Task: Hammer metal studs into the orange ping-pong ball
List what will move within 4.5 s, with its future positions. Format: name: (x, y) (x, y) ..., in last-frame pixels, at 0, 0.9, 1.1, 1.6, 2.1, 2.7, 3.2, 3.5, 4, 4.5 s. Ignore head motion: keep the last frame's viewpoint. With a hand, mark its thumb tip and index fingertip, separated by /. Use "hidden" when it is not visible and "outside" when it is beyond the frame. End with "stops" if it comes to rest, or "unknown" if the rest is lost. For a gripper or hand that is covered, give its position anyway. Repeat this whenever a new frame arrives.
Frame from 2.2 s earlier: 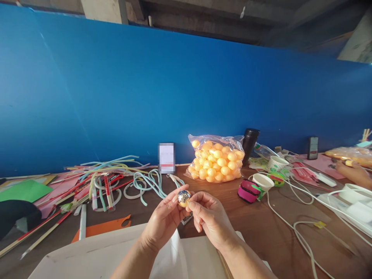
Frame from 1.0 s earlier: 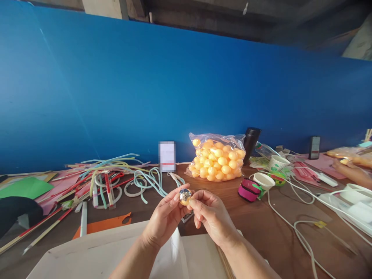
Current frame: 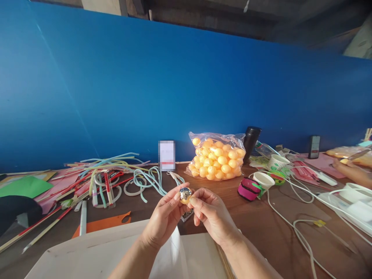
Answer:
right hand: (192, 198)/(194, 204) (192, 198)/(191, 204) (192, 197)/(191, 202) (191, 197)/(191, 195) (192, 197)/(190, 200) (189, 199)/(190, 201) (190, 199)/(190, 202) (193, 198)/(192, 201) stops

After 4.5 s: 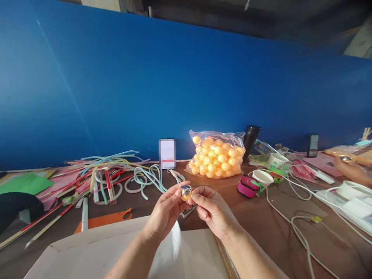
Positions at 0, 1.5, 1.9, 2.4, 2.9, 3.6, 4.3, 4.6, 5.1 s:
orange ping-pong ball with metal studs: (187, 193) (186, 193) (187, 194) (180, 188) (180, 188) (174, 184) stops
wooden-handled hammer: (225, 259) (225, 259) (225, 259) (225, 259) (212, 220) (215, 200) (206, 205) (205, 206) (207, 209)
left hand: (181, 190)/(189, 183) (182, 191)/(190, 183) (183, 191)/(189, 183) (174, 187)/(181, 178) (174, 185)/(179, 177) (170, 183)/(173, 176) (169, 182)/(172, 180) stops
right hand: (195, 194)/(194, 198) (193, 194)/(194, 198) (193, 194)/(195, 195) (207, 214)/(213, 210) (210, 213)/(207, 214) (216, 204)/(200, 193) (202, 211)/(189, 200) stops

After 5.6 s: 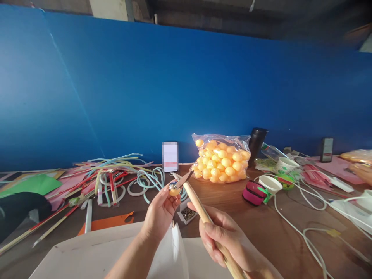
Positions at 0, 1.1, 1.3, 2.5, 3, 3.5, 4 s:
wooden-handled hammer: (207, 220) (203, 221) (203, 221) (200, 223) (198, 224) (198, 225) (195, 226)
right hand: (204, 222)/(190, 205) (203, 230)/(188, 209) (203, 230)/(189, 207) (199, 223)/(186, 204) (198, 224)/(186, 206) (200, 229)/(186, 207) (196, 225)/(185, 207)

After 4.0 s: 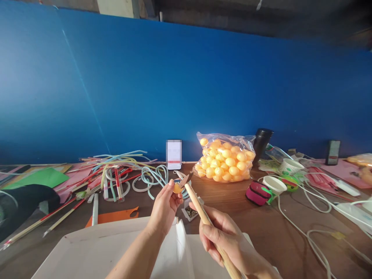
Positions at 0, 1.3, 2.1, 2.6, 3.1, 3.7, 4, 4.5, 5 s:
left hand: (175, 182)/(177, 184) (173, 181)/(178, 183) (172, 181)/(180, 180) (171, 181)/(180, 179) (173, 182)/(179, 181) (172, 181)/(178, 182) (172, 181)/(178, 182) (173, 181)/(178, 181) (174, 182)/(179, 177)
right hand: (204, 222)/(192, 204) (205, 220)/(191, 203) (213, 221)/(196, 201) (204, 233)/(190, 210) (200, 229)/(189, 209) (202, 225)/(192, 205) (203, 222)/(192, 204) (203, 222)/(192, 204) (207, 222)/(194, 202)

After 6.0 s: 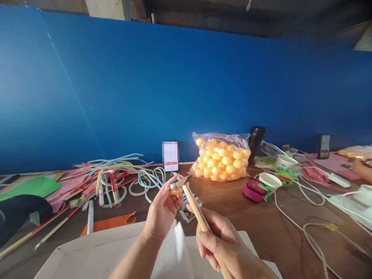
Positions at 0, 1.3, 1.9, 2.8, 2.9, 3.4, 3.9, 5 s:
right hand: (200, 230)/(189, 208) (195, 234)/(185, 216) (199, 235)/(186, 212) (196, 230)/(187, 210) (195, 230)/(187, 211) (195, 229)/(187, 209) (202, 230)/(189, 206) (199, 229)/(189, 207)

